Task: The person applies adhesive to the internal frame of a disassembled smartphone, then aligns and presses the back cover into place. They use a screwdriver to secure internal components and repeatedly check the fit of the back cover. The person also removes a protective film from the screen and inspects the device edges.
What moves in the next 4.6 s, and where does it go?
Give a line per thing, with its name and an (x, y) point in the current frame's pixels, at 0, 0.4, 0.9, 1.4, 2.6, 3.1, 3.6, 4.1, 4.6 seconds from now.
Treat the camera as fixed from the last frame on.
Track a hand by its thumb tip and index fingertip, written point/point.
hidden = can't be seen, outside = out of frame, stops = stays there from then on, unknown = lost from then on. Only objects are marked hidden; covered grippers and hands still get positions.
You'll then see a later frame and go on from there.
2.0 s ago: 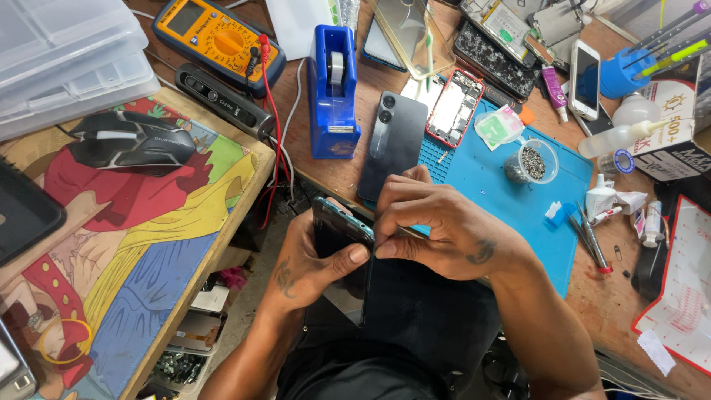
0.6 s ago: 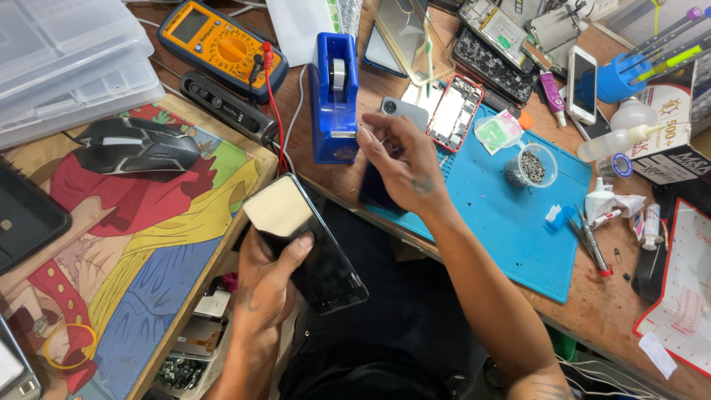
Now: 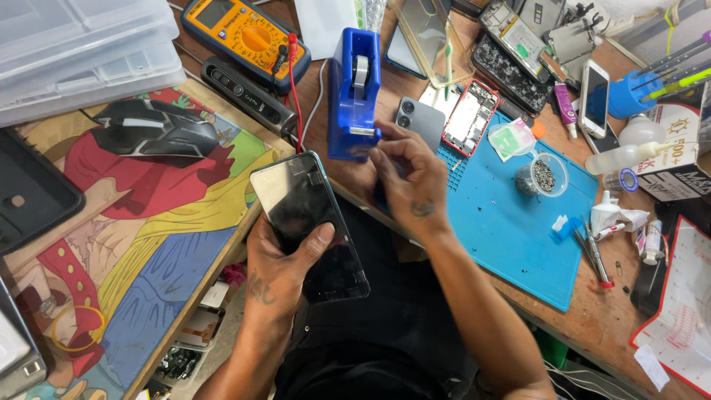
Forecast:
black Vivo smartphone: (309, 228) (333, 234) (345, 234) (358, 252) (393, 296) (396, 302) (405, 306) (417, 316) (421, 323)
small strip of clear tape: (373, 136) (378, 251) (377, 251) hidden hidden hidden hidden hidden hidden
left hand: (330, 229)/(311, 197) (351, 235)/(342, 208) (383, 258)/(359, 215) (388, 284)/(380, 220) (383, 284)/(411, 264) (387, 290)/(413, 267) (406, 299)/(421, 277) (424, 302)/(439, 287) (429, 311)/(442, 294)
right hand: (372, 149)/(373, 145) (393, 264)/(407, 255) (387, 262)/(406, 254) (385, 281)/(400, 263) (408, 293)/(416, 282) (411, 288)/(416, 283) (423, 294)/(424, 285) (436, 284)/(436, 291) (440, 289)/(440, 297)

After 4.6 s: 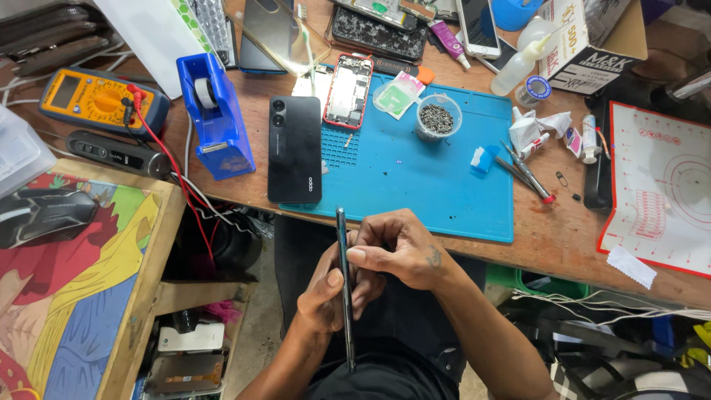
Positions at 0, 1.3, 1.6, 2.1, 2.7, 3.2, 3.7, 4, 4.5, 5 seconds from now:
black Vivo smartphone: (345, 288) (465, 180) (474, 183) (482, 182) (506, 159) (497, 161) (494, 168) (495, 158) (494, 165) (480, 167)
left hand: (333, 273)/(365, 255) (431, 230)/(442, 225) (453, 238)/(459, 228) (469, 243)/(469, 223) (432, 158)/(430, 159) (430, 160)/(430, 165) (427, 157)/(426, 164) (424, 161)/(425, 167) (384, 158)/(382, 157) (374, 156)/(371, 158)
right hand: (355, 251)/(366, 259) (544, 178)/(489, 151) (521, 183)/(461, 158) (525, 184)/(467, 161) (542, 160)/(506, 134) (541, 160)/(488, 138) (539, 164)/(483, 144) (537, 160)/(486, 137) (533, 166)/(496, 143) (518, 164)/(482, 141)

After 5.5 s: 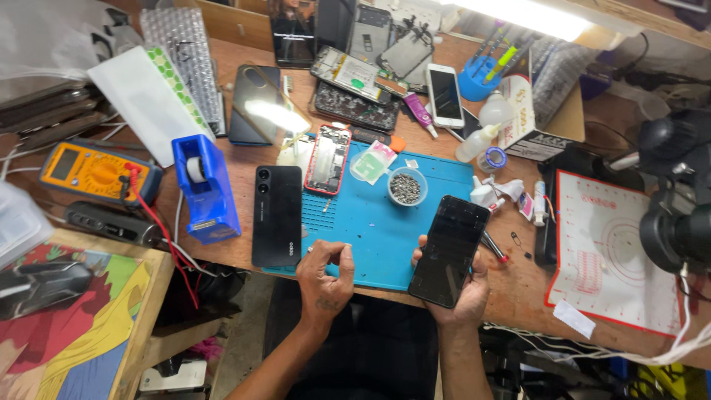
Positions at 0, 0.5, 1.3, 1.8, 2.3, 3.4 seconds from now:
black Vivo smartphone: (449, 251) (463, 251) (437, 261) (421, 247) (352, 232) outside
left hand: (347, 248)/(347, 251) (347, 249)/(345, 250) (354, 249)/(354, 249) (387, 275)/(392, 269) (330, 289)/(332, 269) (242, 353)/(245, 349)
right hand: (480, 254)/(451, 230) (505, 257)/(458, 229) (479, 259)/(428, 251) (466, 250)/(408, 234) (366, 248)/(350, 216) outside/(13, 357)

